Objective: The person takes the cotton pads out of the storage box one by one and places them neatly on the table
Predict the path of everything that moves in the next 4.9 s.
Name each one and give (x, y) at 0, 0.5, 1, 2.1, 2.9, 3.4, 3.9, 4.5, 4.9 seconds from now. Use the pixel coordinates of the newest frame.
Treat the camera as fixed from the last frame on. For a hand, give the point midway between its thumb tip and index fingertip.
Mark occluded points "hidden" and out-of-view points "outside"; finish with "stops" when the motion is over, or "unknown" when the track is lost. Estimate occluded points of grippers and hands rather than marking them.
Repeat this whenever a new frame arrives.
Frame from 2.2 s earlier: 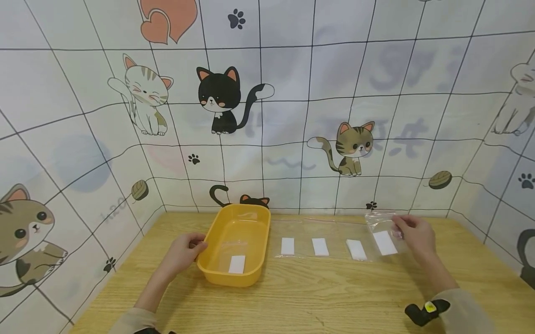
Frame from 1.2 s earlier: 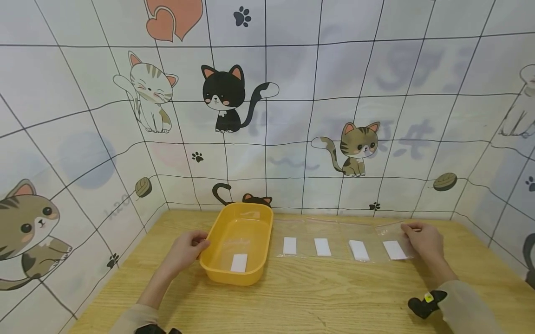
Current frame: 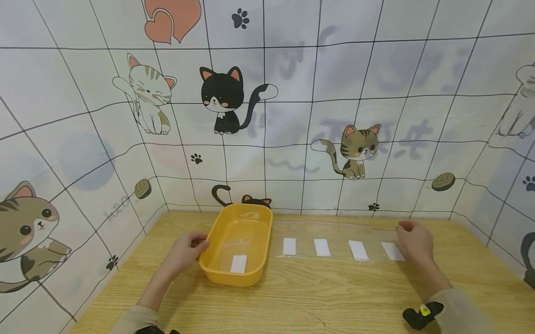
right hand: (405, 225) (398, 221) (383, 215) (353, 213) (315, 217) (289, 219) (275, 218) (252, 226) (249, 232)

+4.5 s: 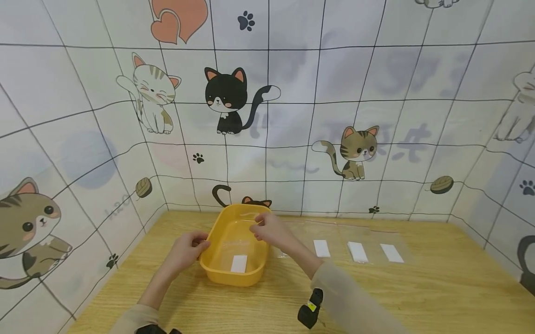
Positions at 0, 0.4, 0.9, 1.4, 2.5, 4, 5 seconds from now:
clear zip bag with white cotton pad: (237, 256) (237, 256) (237, 256) (237, 256) (231, 252) (232, 239) (252, 231)
right hand: (256, 225) (252, 231) (251, 236) (248, 244) (245, 246) (243, 226) (267, 219)

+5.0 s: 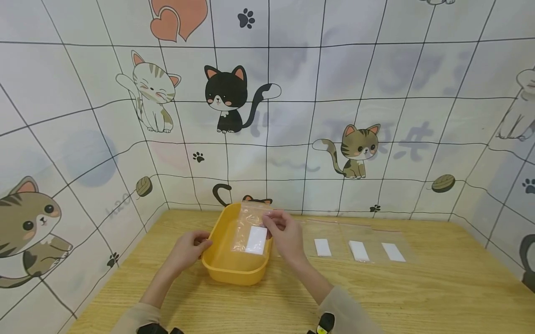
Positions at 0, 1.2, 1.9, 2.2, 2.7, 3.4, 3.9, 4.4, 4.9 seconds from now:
clear zip bag with white cotton pad: (252, 230) (287, 243) (294, 258) (296, 268) (295, 279) (294, 283) stops
right hand: (268, 218) (301, 232) (306, 247) (306, 254) (304, 265) (306, 271) (307, 272) stops

